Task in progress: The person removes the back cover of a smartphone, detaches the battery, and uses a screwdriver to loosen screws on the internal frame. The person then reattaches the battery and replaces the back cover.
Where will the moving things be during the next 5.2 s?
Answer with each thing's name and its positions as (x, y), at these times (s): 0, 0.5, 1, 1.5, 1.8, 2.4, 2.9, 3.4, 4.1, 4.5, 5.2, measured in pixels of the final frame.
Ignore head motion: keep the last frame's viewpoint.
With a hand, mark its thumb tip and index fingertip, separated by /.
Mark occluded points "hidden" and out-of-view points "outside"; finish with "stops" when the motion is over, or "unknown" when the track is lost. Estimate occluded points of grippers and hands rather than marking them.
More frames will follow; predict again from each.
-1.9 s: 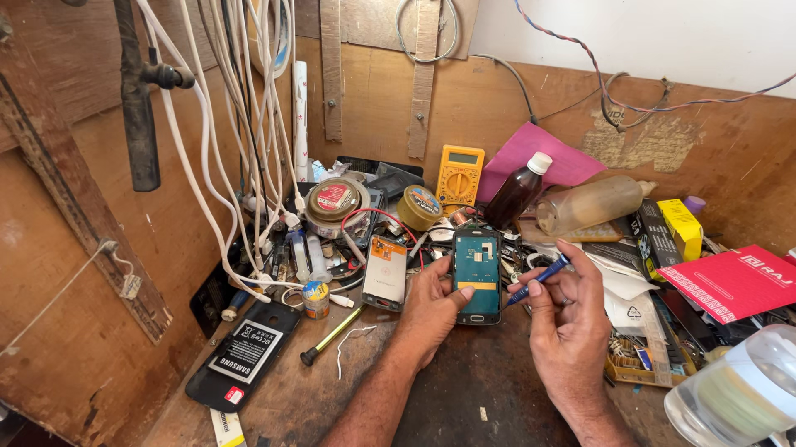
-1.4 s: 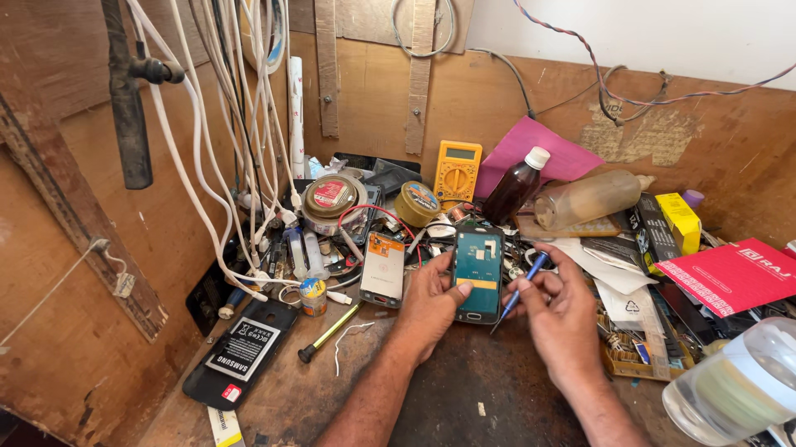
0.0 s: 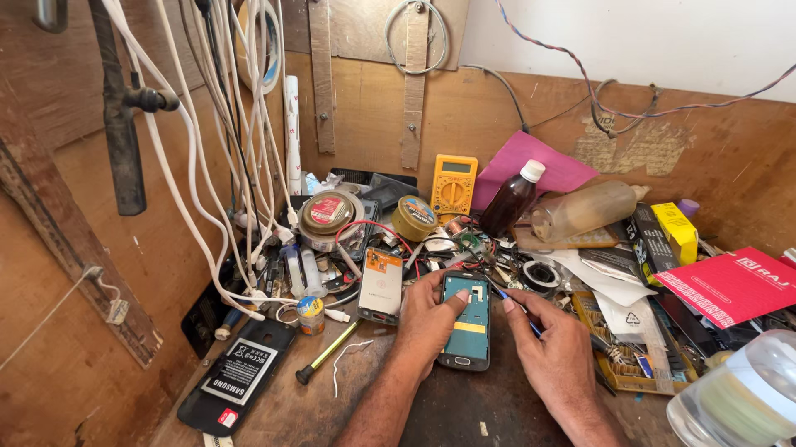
opened smartphone body with teal inner frame: (465, 320) (436, 311) (438, 311) (458, 309) (458, 309) (460, 312) (460, 312) (468, 311) (482, 316) stops
small blue screwdriver: (517, 310) (513, 317) (521, 308) (517, 329) (513, 326) hidden hidden (521, 316) hidden hidden hidden
left hand: (466, 296)/(464, 275) (446, 275)/(480, 267) (421, 256)/(478, 271) (425, 264)/(471, 265) (425, 263)/(470, 261) (431, 265)/(465, 258) (432, 268)/(465, 259) (443, 271)/(468, 250) (468, 278)/(488, 252) stops
right hand: (511, 308)/(511, 298) (506, 309)/(515, 309) (515, 310)/(519, 297) (492, 320)/(493, 302) (494, 318)/(494, 302) (492, 323)/(486, 304) (493, 328)/(486, 306) (506, 310)/(504, 283) (502, 306)/(497, 282) stops

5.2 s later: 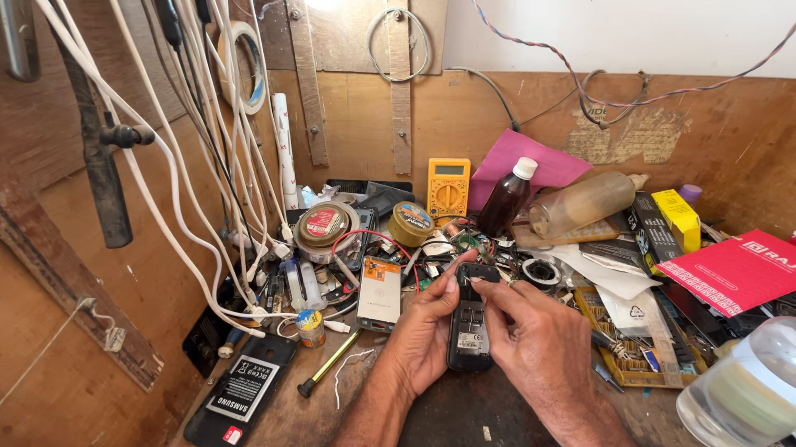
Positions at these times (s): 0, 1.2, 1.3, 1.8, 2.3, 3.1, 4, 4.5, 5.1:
opened smartphone body with teal inner frame: (471, 318) (465, 311) (452, 309) (473, 310) (473, 311) (481, 311) (485, 313) (500, 304) (497, 308)
small blue screwdriver: hidden (530, 320) (521, 316) (519, 329) (506, 334) (496, 376) stops
left hand: (457, 281)/(474, 252) (432, 273)/(465, 261) (433, 268)/(462, 273) (456, 296)/(451, 284) (459, 292)/(455, 277) (469, 299)/(461, 276) (472, 302)/(462, 279) (474, 298)/(476, 294) (472, 300)/(474, 293)
right hand: (487, 303)/(480, 285) (522, 307)/(525, 284) (515, 314)/(518, 297) (517, 330)/(516, 313) (511, 331)/(513, 313) (502, 307)/(496, 314) (509, 308)/(502, 312) (507, 303)/(499, 299) (497, 309)/(490, 306)

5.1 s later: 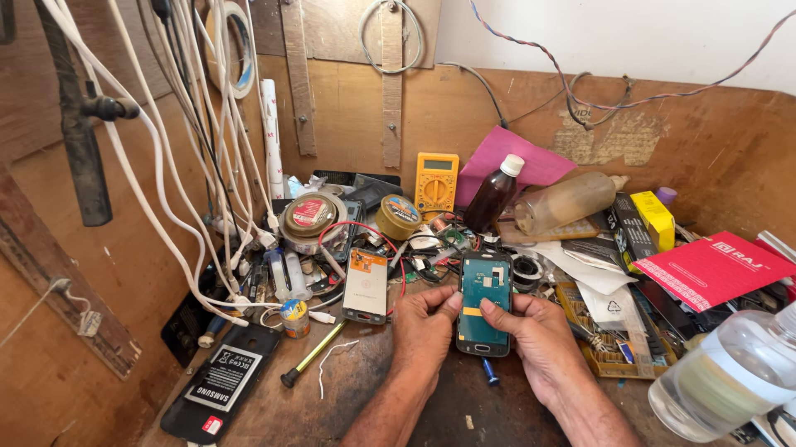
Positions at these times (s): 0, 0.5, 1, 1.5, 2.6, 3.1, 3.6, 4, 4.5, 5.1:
opened smartphone body with teal inner frame: (485, 304) (485, 289) (493, 287) (492, 288) (495, 292) (480, 316) (480, 325) stops
left hand: (460, 295)/(462, 289) (460, 291)/(462, 286) (464, 298)/(470, 293) (465, 300)/(472, 296) (467, 299)/(472, 295) (453, 279)/(461, 274) (459, 285)/(464, 279) (456, 288)/(459, 279) stops
right hand: (485, 305)/(478, 302) (486, 309)/(482, 304) (490, 308)/(480, 301) (492, 309)/(479, 304) (503, 289)/(489, 287) (480, 304)/(470, 308) (481, 300)/(474, 299) stops

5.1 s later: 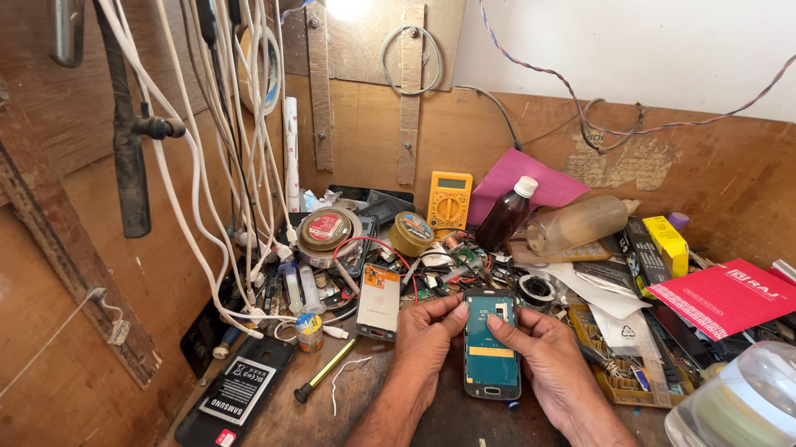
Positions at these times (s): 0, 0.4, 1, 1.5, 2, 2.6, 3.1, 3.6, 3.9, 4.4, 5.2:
opened smartphone body with teal inner frame: (491, 344) (491, 340) (456, 309) stops
thin metal pick: hidden hidden hidden hidden hidden (504, 317) hidden hidden hidden (491, 336) (493, 334)
left hand: (467, 308)/(472, 295) (469, 300)/(477, 301) (438, 291)/(444, 294) (452, 306)/(436, 289) (454, 310)/(452, 295) (454, 309)/(447, 301) (449, 305)/(446, 288) stops
right hand: (494, 319)/(485, 314) (498, 316)/(489, 307) (552, 328)/(541, 327) (522, 354)/(529, 348) (535, 347)/(552, 349) (519, 339)/(515, 314) (503, 342)/(510, 335) (497, 347)/(507, 333) (493, 347)/(505, 334) (495, 343)/(503, 336) (500, 339)/(501, 340)

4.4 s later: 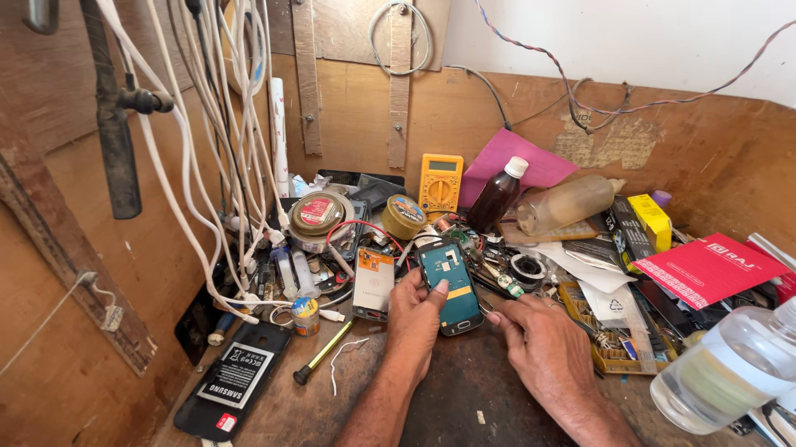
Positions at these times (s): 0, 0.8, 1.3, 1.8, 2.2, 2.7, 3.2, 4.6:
thin metal pick: (488, 313) (489, 312) (488, 312) (488, 296) (488, 298) (490, 299) (491, 298) (498, 297)
right hand: (492, 319)/(500, 313) (497, 316)/(496, 318) (496, 317)/(503, 314) (494, 303)/(497, 300) (491, 305)/(497, 302) (496, 305)/(496, 304) (498, 305)/(496, 307) (507, 306)/(509, 306)

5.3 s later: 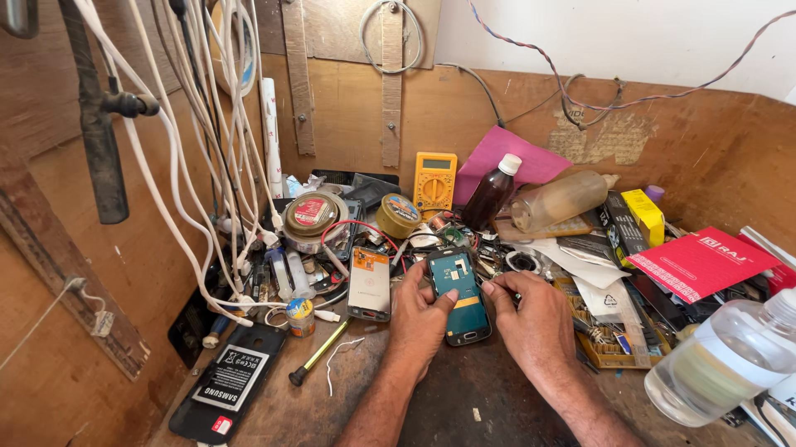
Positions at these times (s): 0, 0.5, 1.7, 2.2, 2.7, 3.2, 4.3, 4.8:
thin metal pick: (483, 281) (486, 281) (491, 293) (490, 296) (492, 310) (493, 318) (495, 326) (493, 327)
left hand: (453, 294)/(425, 263) (454, 293)/(431, 260) (458, 297)/(444, 261) (457, 298)/(446, 261) (447, 288)/(443, 274) (447, 285)/(445, 269) (454, 287)/(455, 267) (453, 287)/(452, 267)
right hand: (487, 285)/(495, 286) (492, 288)/(492, 288) (501, 300)/(503, 297) (495, 298)/(491, 302) (501, 316)/(506, 320) (498, 319)/(508, 320) (503, 322)/(507, 334) (502, 322)/(510, 335)

